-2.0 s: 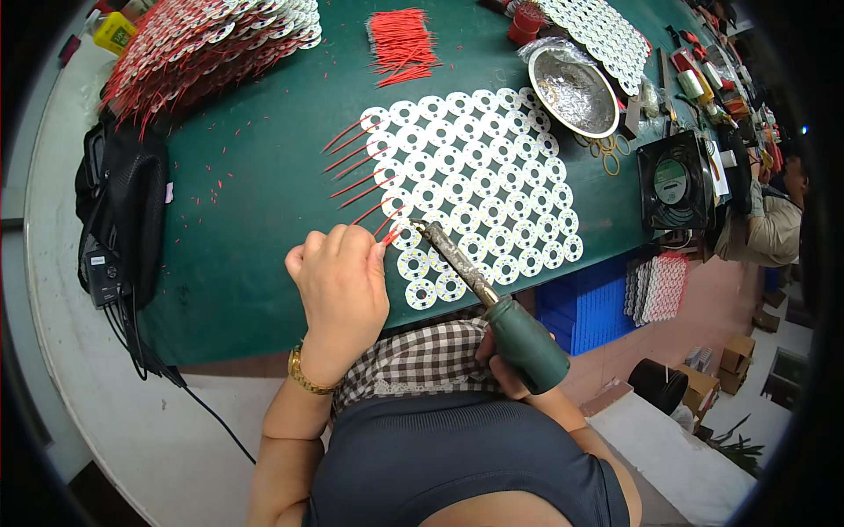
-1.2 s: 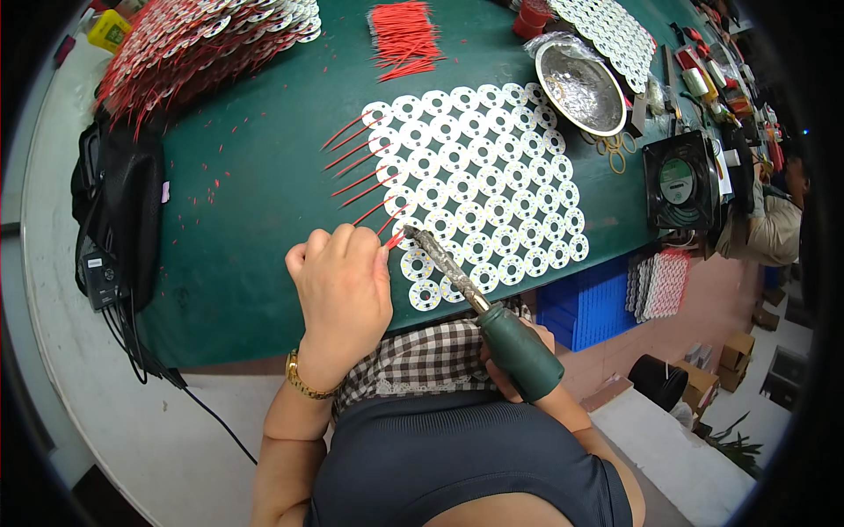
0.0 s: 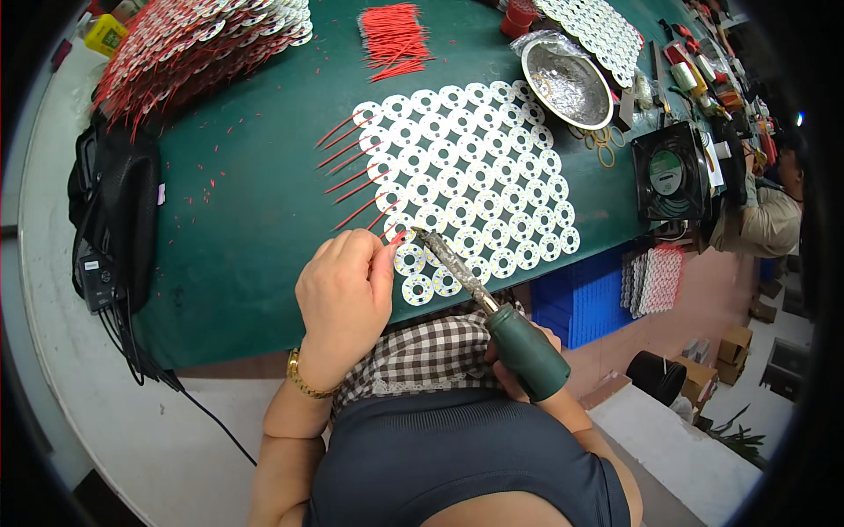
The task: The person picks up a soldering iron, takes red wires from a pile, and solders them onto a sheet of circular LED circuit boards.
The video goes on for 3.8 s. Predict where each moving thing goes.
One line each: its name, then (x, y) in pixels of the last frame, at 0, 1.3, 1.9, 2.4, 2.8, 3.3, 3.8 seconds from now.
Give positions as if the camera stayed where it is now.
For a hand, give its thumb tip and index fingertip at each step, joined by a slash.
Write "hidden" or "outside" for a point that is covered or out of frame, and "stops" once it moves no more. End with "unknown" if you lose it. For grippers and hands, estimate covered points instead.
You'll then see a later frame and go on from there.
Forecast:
green soldering gun: (508, 327) (525, 340) (519, 340) (527, 345) (533, 348) (520, 350) (529, 350)
small bunch of red wires: (397, 238) (388, 259) (397, 252) (398, 252) (412, 268) stops
left hand: (387, 246)/(375, 259) (382, 268)/(372, 281) (388, 260)/(377, 275) (392, 261)/(380, 274) (400, 277)/(391, 284) unknown
right hand: (487, 363)/(494, 347) (508, 362)/(505, 351) (492, 372)/(499, 349) (500, 380)/(500, 349) (508, 383)/(506, 355) (506, 380)/(507, 357) (501, 389)/(507, 354)

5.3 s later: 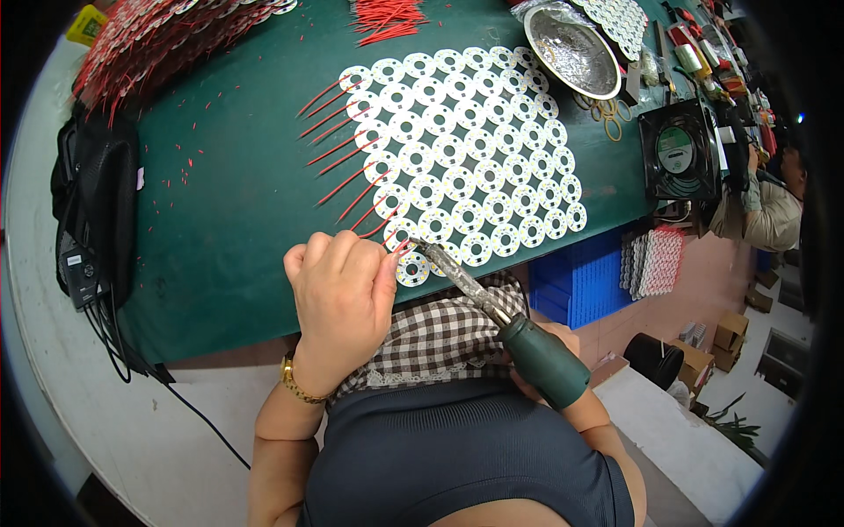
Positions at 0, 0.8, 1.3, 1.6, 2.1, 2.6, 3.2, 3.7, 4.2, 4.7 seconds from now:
green soldering gun: (520, 335) (526, 331) (527, 336) (540, 331) (524, 281) (572, 218) (555, 241) (546, 337) (526, 352) (514, 356)
small bunch of red wires: (400, 248) (399, 248) (399, 248) (400, 248) (424, 309) (428, 300) (434, 306) (387, 269) stops
left hand: (390, 256)/(381, 267) (390, 256)/(383, 267) (390, 256)/(383, 266) (387, 259)/(380, 269) (409, 315)/(400, 323) (420, 310)/(410, 298) (430, 304)/(418, 299) (380, 277)/(373, 280) stops
right hand: (508, 368)/(508, 346) (502, 370)/(504, 338) (502, 369)/(504, 340) (506, 363)/(506, 340) (472, 336)/(478, 287) (488, 283)/(518, 233) (489, 308)/(507, 258) (506, 361)/(501, 350) (502, 374)/(508, 350) (500, 373)/(505, 360)

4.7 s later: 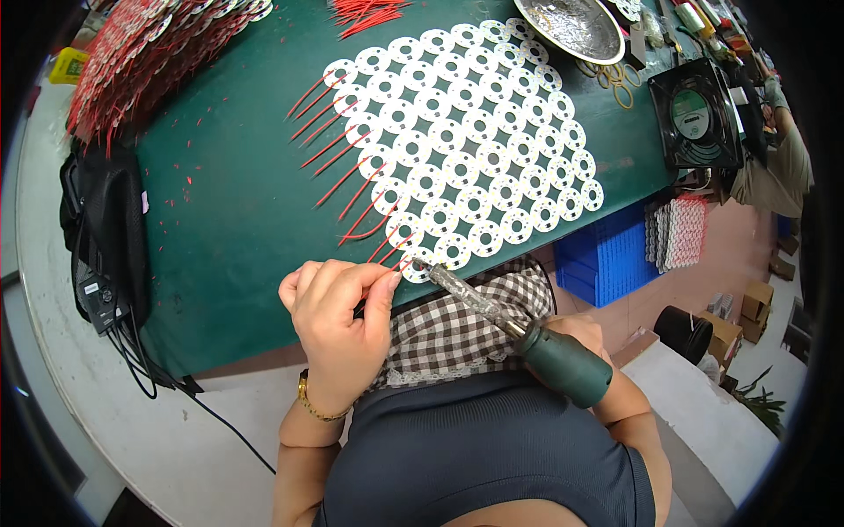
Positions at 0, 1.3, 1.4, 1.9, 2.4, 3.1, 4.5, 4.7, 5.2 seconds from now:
green soldering gun: (538, 343) (552, 347) (553, 346) (587, 311) (598, 150) (587, 81) (514, 175) (515, 182) (564, 171)
small bunch of red wires: (398, 266) (417, 275) (418, 276) hidden hidden hidden hidden hidden hidden
small bunch of red wires: hidden hidden hidden hidden hidden (364, 32) (358, 76) (358, 76) (359, 69)
left hand: (390, 273)/(382, 281) (405, 285)/(399, 300) (406, 285)/(400, 299) (407, 283)/(390, 296) (363, 43)/(349, 21) (351, 36)/(351, 23) (348, 87)/(340, 98) (348, 86)/(340, 97) (351, 81)/(342, 93)
right hand: (524, 361)/(529, 348) (536, 369)/(538, 352) (537, 370)/(538, 352) (540, 349)/(543, 322) (578, 250)/(557, 188) (565, 148)/(551, 111) (512, 227)/(506, 208) (516, 230)/(508, 207) (521, 231)/(527, 198)

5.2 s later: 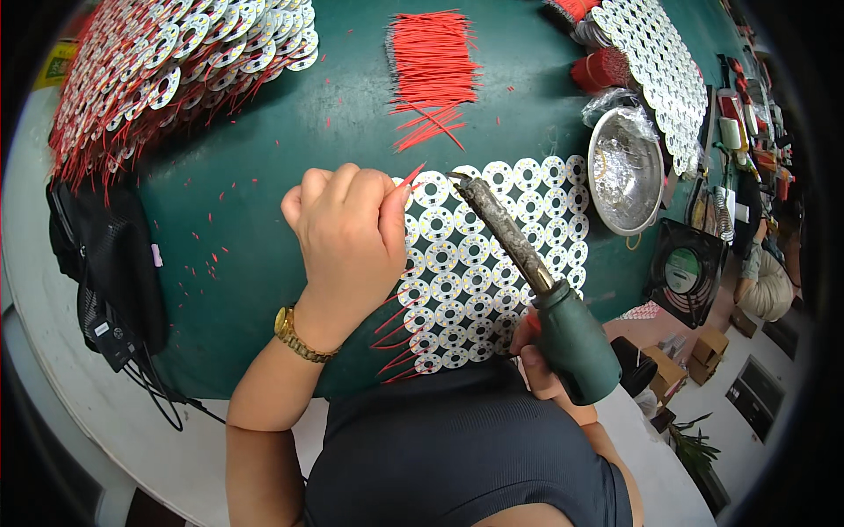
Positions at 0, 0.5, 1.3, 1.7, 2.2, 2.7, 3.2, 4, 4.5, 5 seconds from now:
green soldering gun: (558, 308) (549, 312) (587, 296) (587, 313) (528, 305) (531, 306) (531, 310) (536, 312) (531, 297) (529, 293)
sheet of round white LED boards: (485, 260) (468, 246) (471, 268) (486, 271) stops
small bunch of red wires: (411, 177) (375, 164) (345, 186) (417, 181) (416, 182) (420, 183) (420, 185) (417, 181) (420, 186) (422, 186)
left hand: (401, 189)/(390, 201) (367, 185)/(356, 197) (336, 195)/(318, 208) (409, 199)/(389, 208) (411, 196)/(394, 214) stops
right hand: (510, 351)/(522, 317) (507, 356)/(510, 330) (550, 348)/(542, 295) (548, 365)/(540, 309) (503, 350)/(508, 336) (503, 355)/(510, 331) (502, 357)/(512, 336) (503, 352)/(513, 318) (501, 350)/(508, 336) (498, 352)/(497, 329)

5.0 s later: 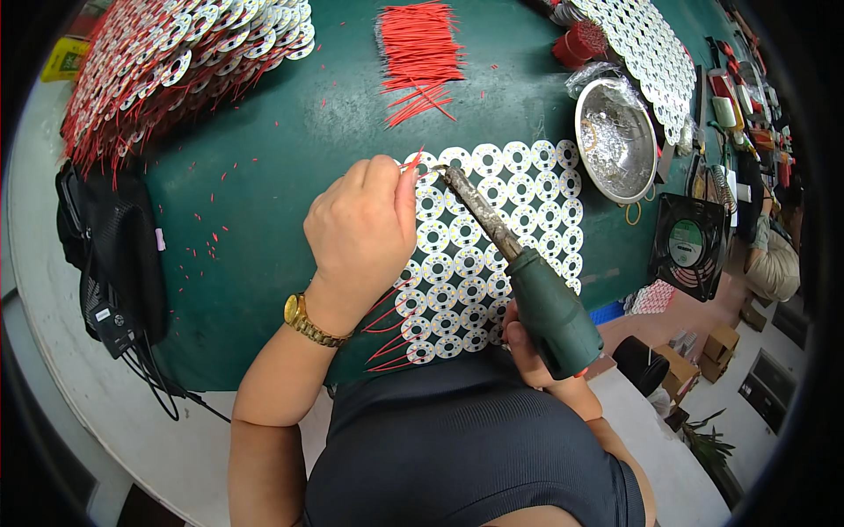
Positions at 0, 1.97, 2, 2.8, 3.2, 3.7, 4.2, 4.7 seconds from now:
green soldering gun: (530, 273) (546, 279) (547, 279) (548, 281) (679, 280) (686, 308) (562, 278) (524, 301)
small bunch of red wires: (414, 162) (415, 163) (415, 163) (416, 162) (414, 158) (388, 179) (408, 187) (409, 189)
left hand: (408, 172)/(389, 189) (414, 174)/(393, 192) (413, 174)/(393, 192) (411, 172)/(393, 189) (405, 168)/(388, 179) (380, 192)/(372, 185) (405, 197)/(385, 208) (404, 206)/(386, 216)
right hand: (501, 336)/(499, 310) (509, 333)/(512, 309) (509, 333)/(512, 310) (509, 337)/(510, 314) (633, 322)/(640, 273) (635, 323)/(650, 278) (524, 335)/(535, 290) (503, 339)/(507, 329)

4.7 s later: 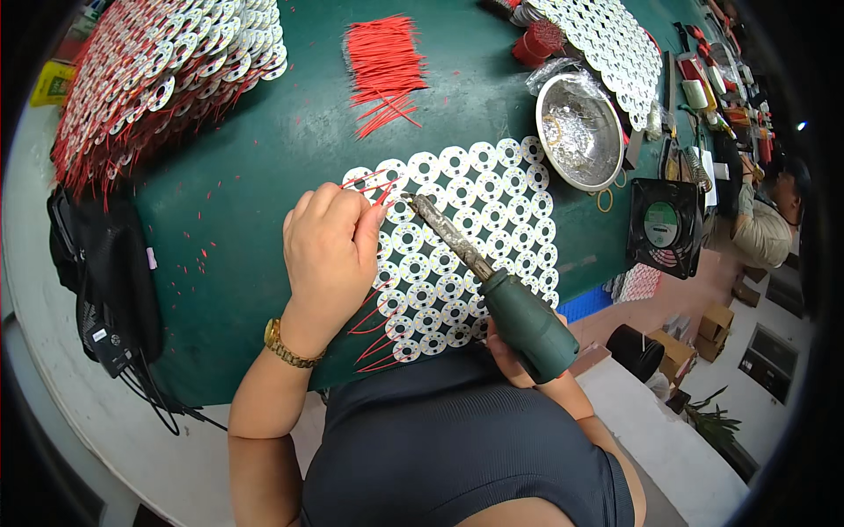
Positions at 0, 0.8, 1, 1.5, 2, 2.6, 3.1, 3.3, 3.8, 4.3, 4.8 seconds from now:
green soldering gun: (504, 294) (505, 294) (505, 295) (520, 295) (512, 294) (509, 301) (503, 302) (500, 303) (502, 303) (555, 328) (507, 306)
small bunch of red wires: (384, 195) (386, 195) (388, 194) (388, 194) (338, 183) (394, 204) (396, 202) (397, 202) (396, 202) (389, 197) (387, 217)
left hand: (379, 212)/(364, 222) (381, 208)/(367, 220) (381, 208)/(367, 219) (387, 212)/(369, 217) (339, 203)/(324, 219) (391, 214)/(371, 226) (395, 215)/(373, 222) (395, 213)/(374, 221) (397, 214)/(375, 221) (385, 211)/(365, 216) (370, 226)/(362, 223)
right hand: (486, 332)/(489, 322) (488, 333)/(488, 318) (490, 331)/(489, 316) (486, 341)/(492, 311) (485, 331)/(489, 309) (492, 339)/(491, 322) (494, 335)/(487, 321) (493, 338)/(488, 325) (490, 339)/(487, 326) (507, 364)/(516, 322) (474, 352)/(476, 313)

